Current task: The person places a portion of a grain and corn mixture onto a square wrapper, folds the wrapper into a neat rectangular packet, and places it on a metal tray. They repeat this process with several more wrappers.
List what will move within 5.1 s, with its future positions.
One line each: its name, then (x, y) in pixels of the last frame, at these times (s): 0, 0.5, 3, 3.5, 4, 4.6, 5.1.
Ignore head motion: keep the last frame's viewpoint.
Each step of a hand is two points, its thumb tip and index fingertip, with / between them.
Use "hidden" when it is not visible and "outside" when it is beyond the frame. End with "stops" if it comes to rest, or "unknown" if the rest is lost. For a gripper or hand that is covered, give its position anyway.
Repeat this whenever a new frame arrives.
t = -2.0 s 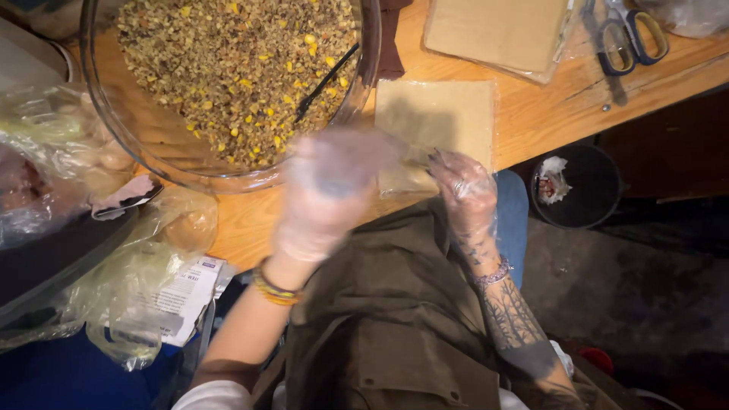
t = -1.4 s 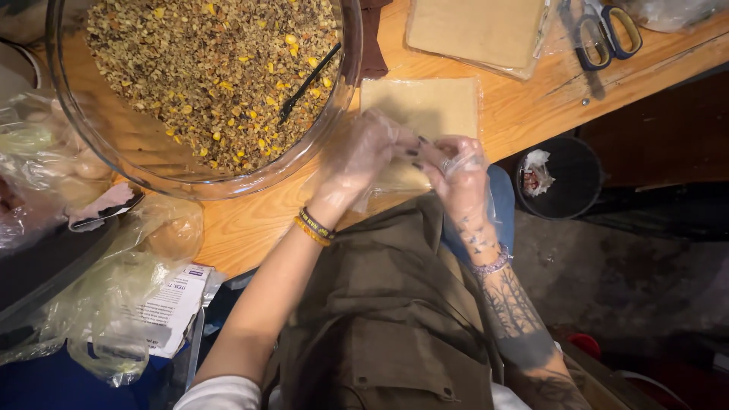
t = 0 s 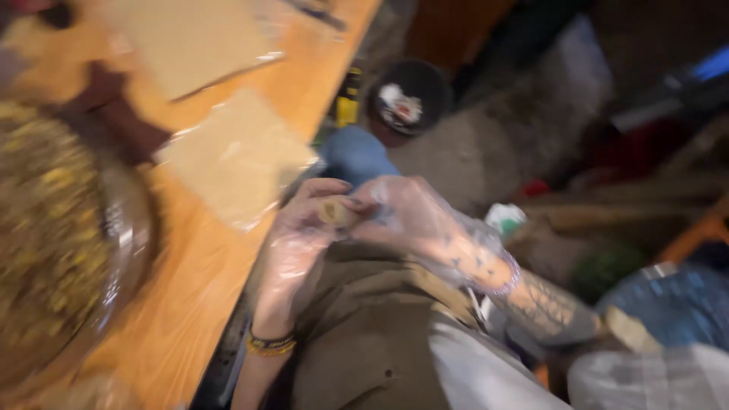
rolled spring roll: (337, 212) (688, 290) hidden hidden hidden hidden hidden
thin square wrapper sheet: (194, 40) (194, 40) (194, 40) (194, 40) (194, 40) (196, 15) (206, 13)
left hand: (354, 229)/(350, 207) (321, 208)/(316, 177) unknown
right hand: (350, 240)/(352, 206) (692, 291)/(680, 305) (361, 193)/(356, 171) (335, 173)/(330, 156) (175, 100)/(166, 73) (174, 69)/(164, 63) (177, 65)/(173, 62)

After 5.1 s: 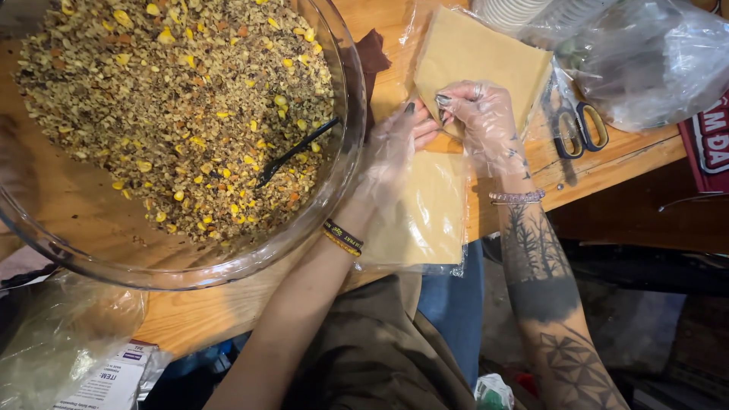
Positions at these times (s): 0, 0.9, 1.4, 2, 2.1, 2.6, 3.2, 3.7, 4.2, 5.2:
thin square wrapper sheet: hidden hidden (444, 98) (441, 190) (443, 224) (466, 318) (489, 366) (481, 367) (473, 371) (445, 350)
thin square wrapper sheet: hidden hidden (444, 98) (441, 190) (443, 224) (466, 318) (489, 366) (481, 367) (473, 371) (445, 350)
thin square wrapper sheet: (478, 71) (485, 71) (574, 64) (479, 90) stops
left hand: (409, 105)/(417, 93) (425, 118)/(419, 102) (399, 116)/(387, 117) (383, 209)/(398, 210) (386, 229)/(395, 238) (405, 310)/(411, 302) outside/(470, 402) outside/(469, 394) outside/(466, 393) outside
right hand: (437, 102)/(437, 98) (434, 107)/(446, 90) (676, 65)/(669, 91) (524, 97)/(513, 87) (548, 132)/(508, 114) (527, 287)/(535, 283) (458, 403)/(464, 393) outside outside (431, 366)/(453, 350)

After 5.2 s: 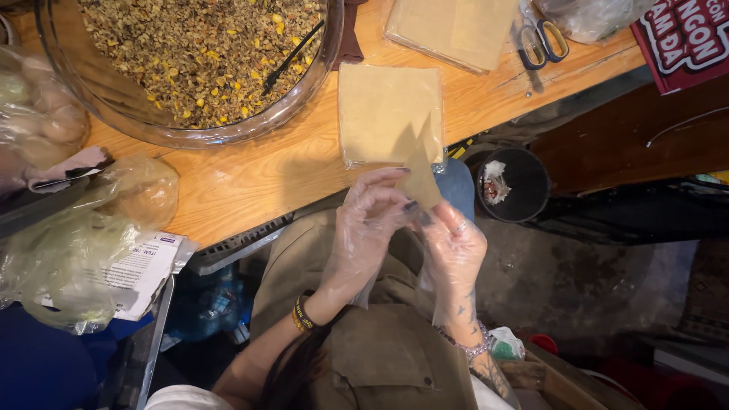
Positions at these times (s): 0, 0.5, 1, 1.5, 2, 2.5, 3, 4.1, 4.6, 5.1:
thin square wrapper sheet: (419, 182) (429, 174) (439, 179) (441, 179) (441, 177) (441, 176) (438, 177) (444, 202) (446, 200) (435, 211)
thin square wrapper sheet: (419, 182) (429, 174) (439, 179) (441, 179) (441, 177) (441, 176) (438, 177) (444, 202) (446, 200) (435, 211)
left hand: (415, 205)/(412, 205) (414, 202)/(411, 202) (412, 194)/(400, 183) (416, 206)/(420, 182) (421, 204)/(421, 181) (412, 204)/(413, 180) (410, 209)/(413, 187) (437, 246)/(462, 196) (425, 202)/(396, 142) (408, 178)/(411, 167)
right hand: (415, 219)/(433, 204) (411, 212)/(422, 196) (415, 210)/(428, 195) (401, 222)/(420, 202) (403, 219)/(428, 204) (405, 215)/(418, 211) (405, 213)/(415, 212) (440, 198)/(466, 171) (510, 182)/(516, 188) (504, 171)/(521, 169)

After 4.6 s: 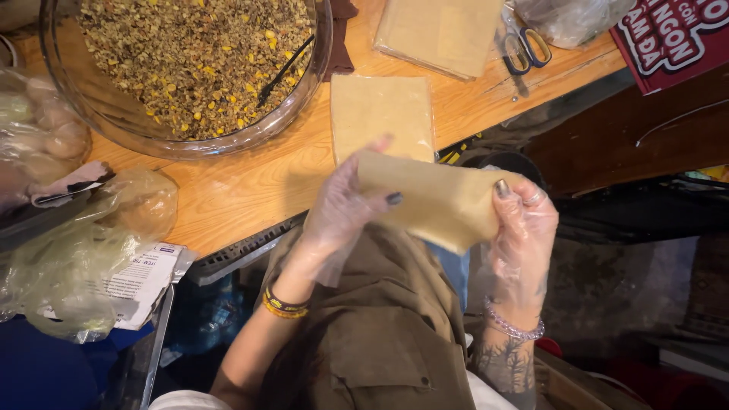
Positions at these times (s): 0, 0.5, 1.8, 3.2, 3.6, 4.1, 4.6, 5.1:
thin square wrapper sheet: (435, 200) (425, 211) (393, 153) (396, 169) (377, 228) (411, 177) (423, 151) (432, 161)
thin square wrapper sheet: (435, 200) (425, 211) (393, 153) (396, 169) (377, 228) (411, 177) (423, 151) (432, 161)
left hand: (414, 202)/(386, 146) (397, 180)/(400, 169) (333, 140)/(336, 152) (376, 129)/(375, 97) (357, 101)/(368, 118) (408, 109)/(394, 121) (402, 139)/(380, 131) (429, 185)/(420, 155)
right hand: (497, 181)/(502, 186) (490, 171)/(506, 168) (474, 197)/(483, 175) (475, 251)/(453, 234) (414, 290)/(407, 257) (437, 184)/(418, 162) (432, 174)/(433, 158) (427, 165)/(429, 153)

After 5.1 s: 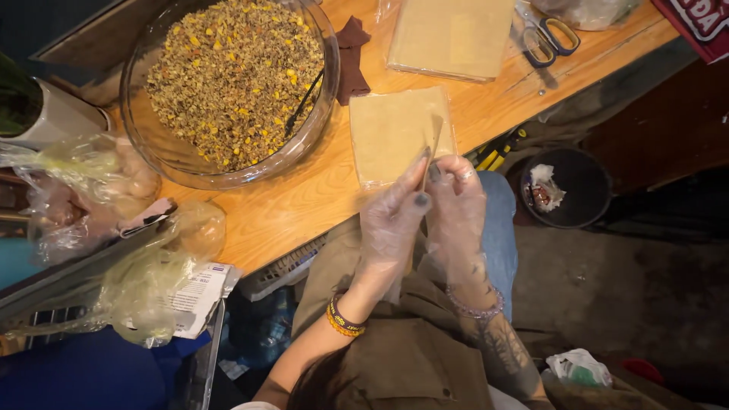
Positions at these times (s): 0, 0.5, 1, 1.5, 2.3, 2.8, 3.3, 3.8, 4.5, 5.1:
thin square wrapper sheet: (431, 165) (429, 186) (426, 188) (420, 173) (400, 162) (410, 168) (401, 177) (396, 189) (386, 163) (347, 132)
thin square wrapper sheet: (431, 165) (430, 186) (426, 188) (419, 173) (404, 163) (415, 168) (415, 174) (418, 192) (455, 152) (429, 171)
left hand: (430, 188)/(419, 161) (423, 189)/(423, 179) (428, 185)/(429, 181) (434, 187)/(425, 184) (417, 177)/(412, 183) (428, 193)/(402, 148) (381, 175)/(389, 195) (356, 179)/(375, 182) (393, 209)/(389, 224) (358, 179)/(371, 182)
right hand: (427, 169)/(428, 158) (440, 166)/(432, 161) (443, 168)/(420, 154) (440, 179)/(422, 152) (427, 185)/(430, 169) (417, 179)/(421, 175) (421, 185)/(427, 190) (426, 215)/(427, 210) (484, 178)/(488, 178) (480, 208)/(457, 212)

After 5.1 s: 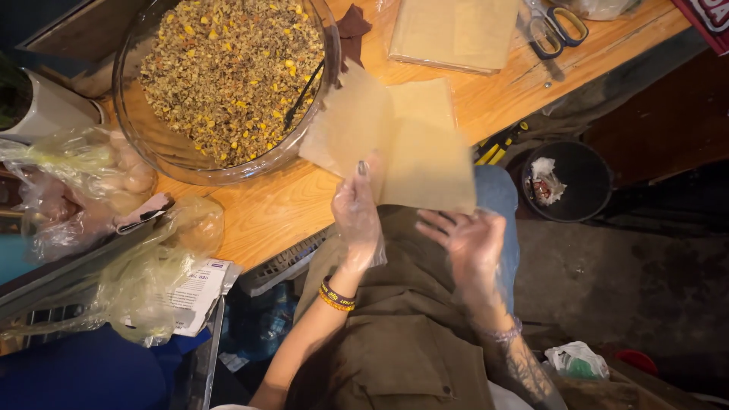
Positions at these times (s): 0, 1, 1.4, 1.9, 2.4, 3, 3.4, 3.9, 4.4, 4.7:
thin square wrapper sheet: (347, 125) (365, 137) (387, 157) (413, 134) (380, 107) (399, 126) (361, 133) stops
thin square wrapper sheet: (431, 165) (568, 99) (477, 3) (462, 19) stops
black plastic spoon: (304, 91) (304, 91) (304, 91) (304, 91) (304, 91) (304, 91) (304, 91) (258, 93) (288, 110) (280, 119)
left hand: (359, 173)/(371, 177) (333, 157)/(339, 151) (354, 162)/(359, 151) (372, 137)/(370, 124) (354, 178)/(347, 154) (353, 180)/(347, 158) (326, 178)/(324, 167) (308, 181)/(308, 179) stops
right hand: (483, 204)/(459, 208) (584, 112)/(577, 104) outside (460, 98)/(463, 88) (415, 68)/(400, 57) (404, 164)/(392, 154) (341, 84)/(318, 67) (262, 89)/(264, 92) (286, 86)/(284, 96) (275, 94)/(270, 106)

